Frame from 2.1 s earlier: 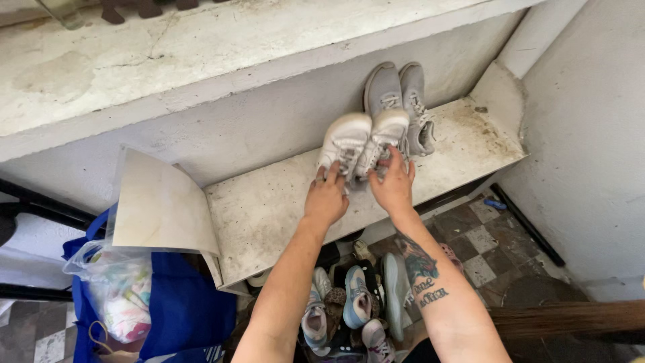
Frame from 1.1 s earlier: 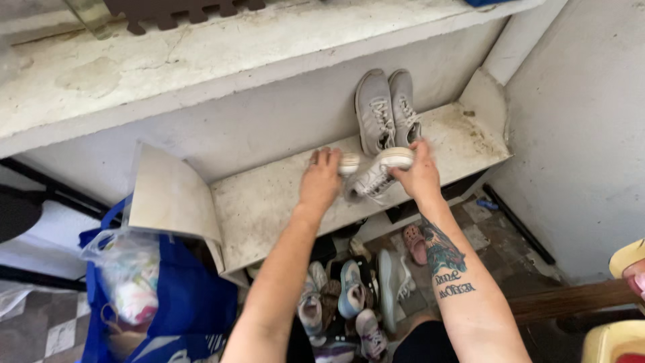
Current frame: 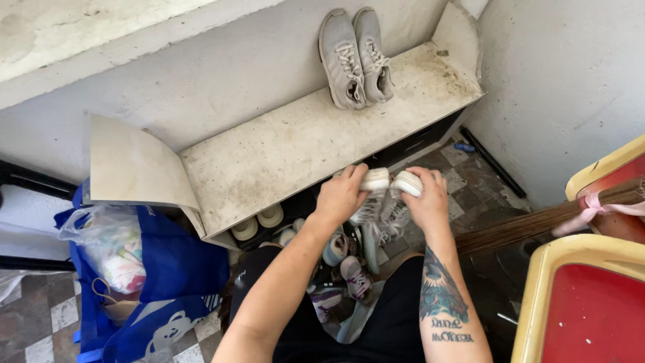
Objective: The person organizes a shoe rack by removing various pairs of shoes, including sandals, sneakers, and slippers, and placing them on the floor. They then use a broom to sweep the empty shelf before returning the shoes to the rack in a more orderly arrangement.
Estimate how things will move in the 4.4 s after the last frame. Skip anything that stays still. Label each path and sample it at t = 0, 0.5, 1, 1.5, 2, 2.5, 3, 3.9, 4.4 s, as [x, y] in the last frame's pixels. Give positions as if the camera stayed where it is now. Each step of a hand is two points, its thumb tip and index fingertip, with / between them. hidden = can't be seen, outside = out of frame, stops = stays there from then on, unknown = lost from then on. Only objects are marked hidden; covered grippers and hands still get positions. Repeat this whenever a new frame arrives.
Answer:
white sneaker: [371, 197] [324, 243] [319, 251] stops
white sneaker: [399, 202] [362, 239] [415, 281] stops
gray lace-up sneaker: [342, 59] [342, 59] [342, 59] [342, 59] [332, 61] [313, 150] [325, 160] [369, 173] [349, 209]
gray lace-up sneaker: [373, 55] [373, 55] [373, 55] [373, 55] [384, 67] [353, 146] [355, 172] [402, 168] [380, 216]
left hand: [366, 194]/[364, 168] [328, 204]/[320, 183] [329, 164]/[320, 142] [345, 145]/[339, 117] [337, 143]/[332, 119] [319, 136]/[296, 131] [325, 158]/[306, 145] [355, 175]/[346, 164] [342, 189]/[334, 173]
right hand: [401, 196]/[407, 173] [358, 206]/[361, 174] [352, 144]/[360, 124] [353, 123]/[360, 94] [356, 106]/[357, 98] [343, 162]/[351, 150] [357, 148]/[362, 146] [404, 160]/[418, 167] [380, 174]/[392, 161]

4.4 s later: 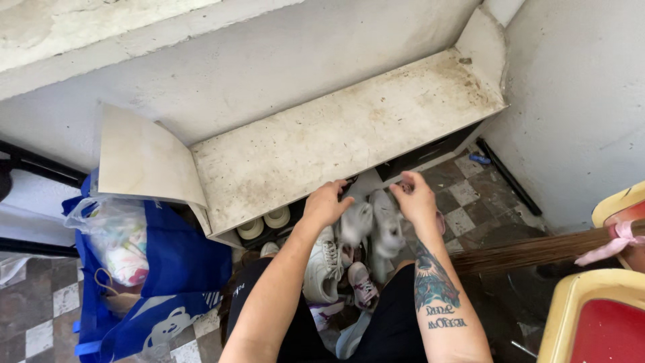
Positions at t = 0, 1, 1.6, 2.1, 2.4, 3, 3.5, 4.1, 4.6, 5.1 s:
gray lace-up sneaker: [356, 214] [365, 199] stops
gray lace-up sneaker: [387, 222] [406, 206] stops
brown stick broom: [529, 250] [529, 250] [566, 205] [475, 214] [296, 226] [275, 229] [347, 160] [391, 204] [337, 226] [501, 151]
left hand: [352, 200]/[344, 182] [514, 208]/[503, 178] [578, 222]/[550, 179] [524, 318]/[512, 196] [345, 284]/[354, 253] [237, 293]/[223, 233] [260, 246]/[230, 203] [297, 256]/[266, 211] [330, 226]/[295, 180] [368, 215]/[334, 164]
right hand: [393, 185]/[406, 172] [571, 204]/[567, 197] outside outside outside/[457, 299] [337, 325]/[346, 279] [402, 279]/[411, 235] [461, 307]/[470, 268] [442, 336]/[440, 279] [574, 256]/[589, 223]

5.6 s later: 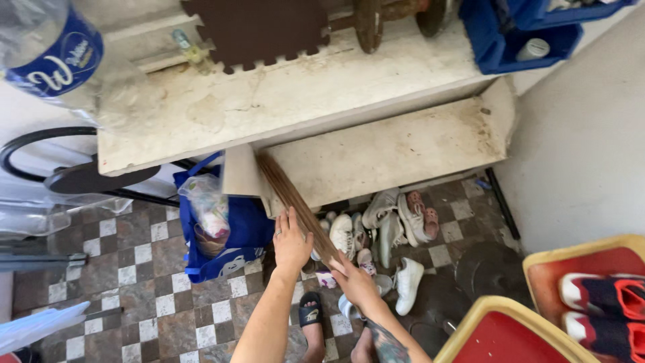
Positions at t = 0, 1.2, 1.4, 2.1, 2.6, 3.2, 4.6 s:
brown stick broom: [298, 209] [473, 201] [407, 208] [498, 205] [418, 167] [468, 149] [501, 180]
left hand: [311, 235]/[290, 208] [376, 230]/[360, 200] [395, 229]/[380, 198] [431, 222]/[418, 189] [400, 197]/[394, 164] [446, 182]/[445, 150] [479, 190]/[479, 155]
right hand: [333, 272]/[340, 248] [461, 259]/[479, 251] [437, 281]/[445, 262] [486, 269]/[497, 259] [430, 229]/[442, 217] [459, 218]/[474, 209] [484, 229]/[494, 230]

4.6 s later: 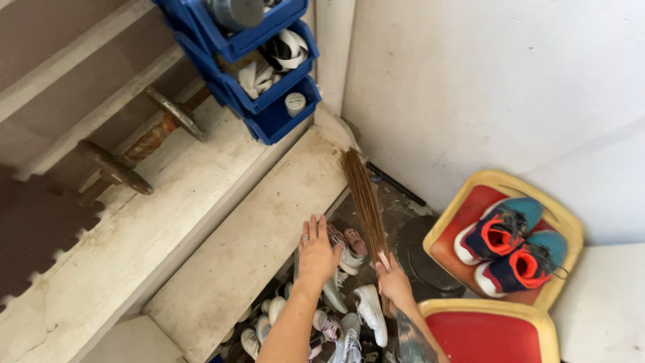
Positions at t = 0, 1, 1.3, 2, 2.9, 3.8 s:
brown stick broom: [366, 207] [382, 216] [358, 216] [377, 199] [395, 212] [392, 213]
left hand: [340, 247]/[319, 216] [342, 246]/[325, 215] [344, 245]/[327, 214] [333, 246]/[314, 215] [340, 252]/[322, 221] [349, 251]/[331, 221]
right hand: [377, 263]/[390, 253] [394, 274]/[410, 259] [387, 290]/[397, 267] [405, 255]/[418, 238] [410, 271]/[423, 257] [403, 281]/[412, 266]

